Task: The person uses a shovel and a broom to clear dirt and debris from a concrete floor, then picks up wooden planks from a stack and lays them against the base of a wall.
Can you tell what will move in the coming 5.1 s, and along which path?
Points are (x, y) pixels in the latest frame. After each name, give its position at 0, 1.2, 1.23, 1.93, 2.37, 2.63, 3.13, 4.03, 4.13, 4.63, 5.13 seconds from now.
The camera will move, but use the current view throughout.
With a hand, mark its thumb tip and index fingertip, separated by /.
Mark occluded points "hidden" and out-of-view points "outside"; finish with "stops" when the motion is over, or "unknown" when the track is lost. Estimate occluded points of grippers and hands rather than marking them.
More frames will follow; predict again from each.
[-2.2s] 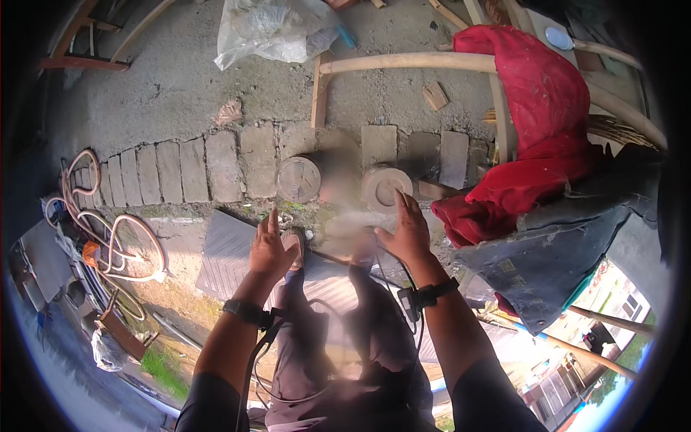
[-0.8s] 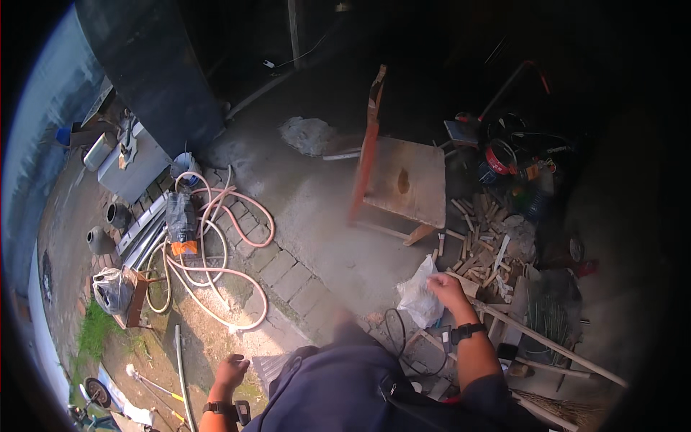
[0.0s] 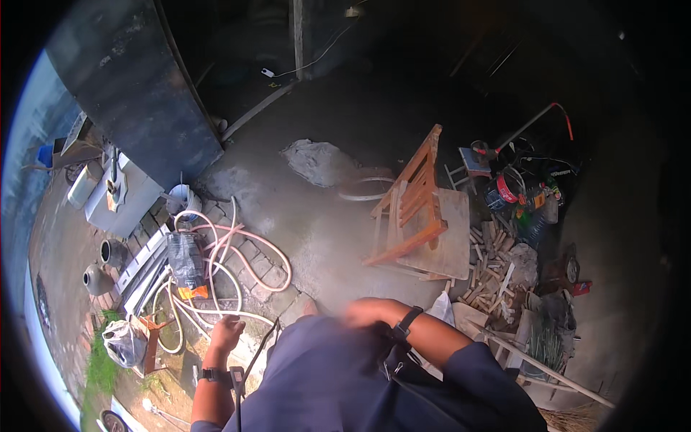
left hand: (242, 324)/(239, 320) (224, 176)/(222, 185) (223, 168)/(220, 176) (215, 86)/(212, 94) (205, 72)/(203, 78) (195, 66)/(193, 73) (170, 62)/(169, 69) (163, 34)/(161, 38) (161, 33)/(159, 37) (146, 43)/(141, 50) (121, 47)/(115, 55)
right hand: (351, 327)/(348, 326) (322, 122)/(326, 132) (324, 115)/(326, 127) (296, 63)/(298, 70) (259, 41)/(263, 47) (238, 41)/(243, 45) (206, 37)/(209, 41) (187, 32)/(189, 34) (187, 30)/(188, 33) (186, 22)/(188, 24) (195, 15)/(198, 17)

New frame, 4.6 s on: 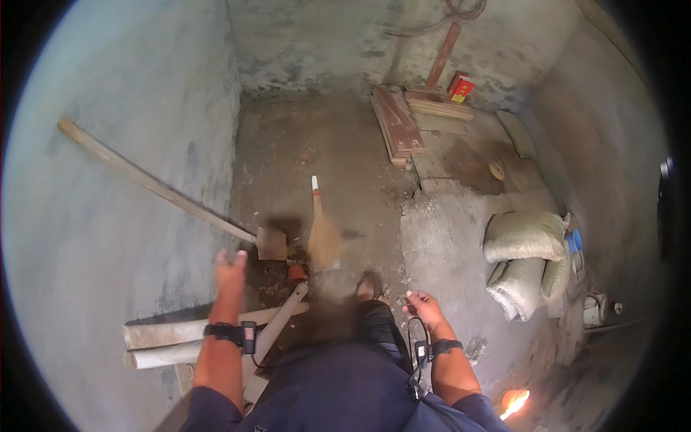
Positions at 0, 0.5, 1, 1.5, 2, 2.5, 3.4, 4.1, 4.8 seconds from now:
long wooden-handled shovel: (184, 202) (194, 214) (199, 219) (191, 207) (299, 93) (361, 81) (334, 76) (368, 99) (343, 93)
left hand: (242, 253)/(225, 253) (149, 193)/(130, 212) (126, 187)/(118, 204) (145, 193)/(144, 205) (311, 96)/(301, 96) (356, 107)/(347, 105) (318, 99)/(323, 99) (388, 81)/(392, 83) (335, 92)/(339, 95)
right hand: (408, 293)/(406, 298) (438, 209)/(437, 216) (426, 179)/(426, 188) (405, 146)/(407, 156) (396, 46)/(391, 43) (383, 26)/(378, 27) (361, 26)/(359, 26) (444, 46)/(446, 45) (393, 58)/(394, 55)

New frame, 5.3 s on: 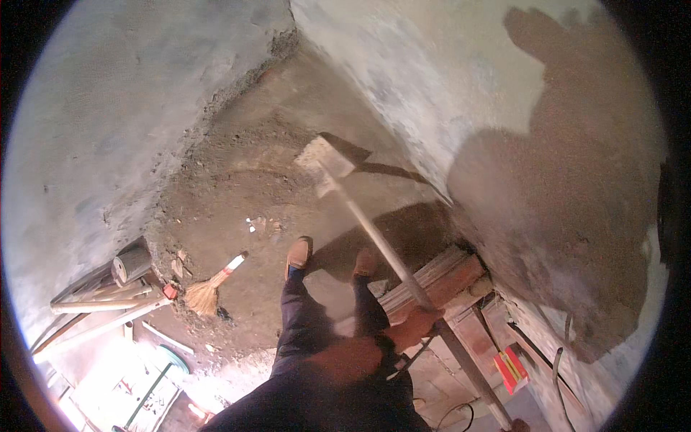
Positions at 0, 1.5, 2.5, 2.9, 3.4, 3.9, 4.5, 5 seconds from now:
long wooden-handled shovel: (399, 270) (361, 242) (354, 286) (392, 288) (311, 279) (394, 290) (303, 287) (340, 266)
left hand: (443, 313)/(438, 320) (389, 257)/(383, 270) (388, 312)/(389, 317) (443, 329)/(442, 338) (290, 256)/(300, 258) (447, 330)/(449, 341) (287, 271)/(297, 264) (369, 284)/(372, 292)
right hand: (498, 429)/(510, 424) (471, 405)/(482, 402) (490, 407)/(500, 404) outside/(533, 424) (457, 358)/(466, 356) (546, 431)/(559, 420) (450, 347)/(461, 344) (476, 404)/(487, 405)

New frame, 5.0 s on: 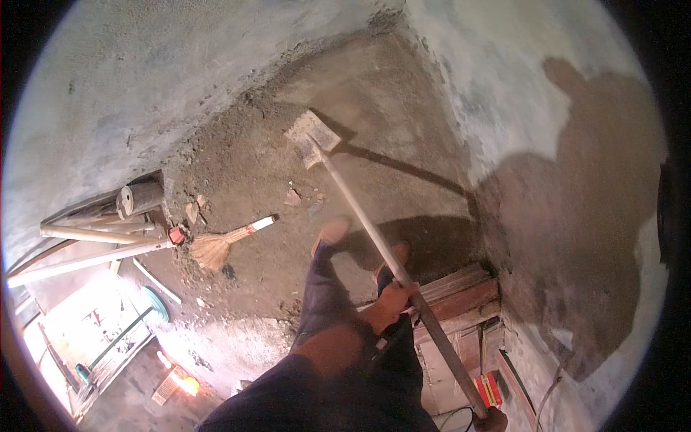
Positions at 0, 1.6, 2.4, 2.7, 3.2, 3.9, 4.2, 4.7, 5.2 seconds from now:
long wooden-handled shovel: (389, 257) (367, 214) (378, 224) (357, 218) (335, 244) (203, 283) hidden (13, 210) (60, 146)
left hand: (414, 282)/(413, 290) (385, 227)/(384, 233) (398, 244)/(399, 244) (366, 217)/(367, 216) (337, 228)/(342, 232) (263, 183)/(298, 179) (141, 237)/(163, 222) (204, 364)/(210, 359) (220, 362)/(227, 356)
right hand: (476, 414)/(485, 417) (456, 386)/(468, 387) (496, 382)/(505, 383) (480, 357)/(491, 359) (480, 354)/(488, 354) unknown

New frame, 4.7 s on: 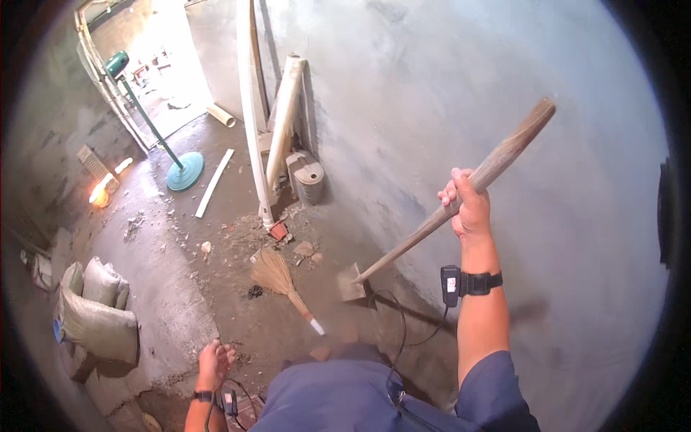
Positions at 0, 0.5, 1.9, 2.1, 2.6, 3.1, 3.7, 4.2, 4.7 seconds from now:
long wooden-handled shovel: (448, 211) (429, 190) (417, 215) (417, 215) (417, 215) (417, 215) (417, 215) (409, 247) (438, 353)
short straw broom: (287, 288) (287, 288) (287, 288) (287, 288) (287, 288) (286, 293) (279, 284) (237, 291) (249, 281)
left hand: (215, 341)/(221, 344) (244, 372)/(249, 372) (192, 329)/(197, 335) (219, 325)/(223, 330) (299, 321)/(294, 318) (311, 318)/(306, 313) (293, 316)/(287, 303) (251, 308)/(250, 308) (256, 298)/(258, 304)
right hand: (456, 172)/(460, 178) (436, 164)/(443, 163) (360, 287)/(371, 285) (375, 298)/(383, 297) (379, 328)/(382, 328) (384, 325)/(387, 321) (395, 243)/(414, 240) (428, 238)/(426, 241) (466, 364)/(462, 370)

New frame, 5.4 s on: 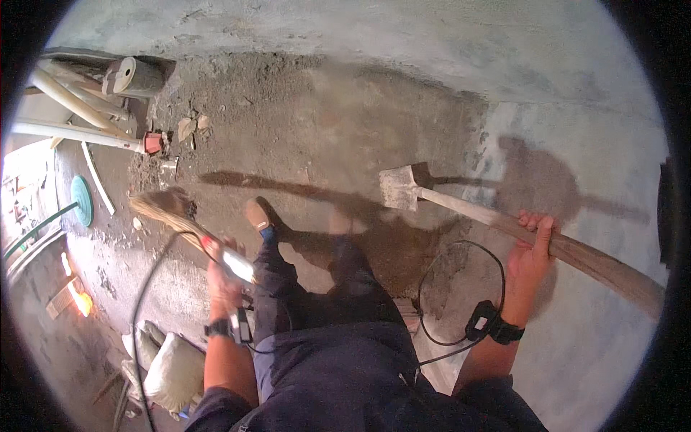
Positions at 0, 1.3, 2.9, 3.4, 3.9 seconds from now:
long wooden-handled shovel: (513, 227) (478, 218) hidden hidden (465, 210)
short straw broom: (191, 230) (221, 216) (288, 194) (273, 177) (278, 160)
left hand: (213, 242)/(222, 240) (248, 254)/(245, 249) (306, 233)/(308, 230) (298, 232)/(288, 212) (287, 207)/(287, 204)
right hand: (546, 220)/(539, 225) (605, 264)/(588, 276) unknown

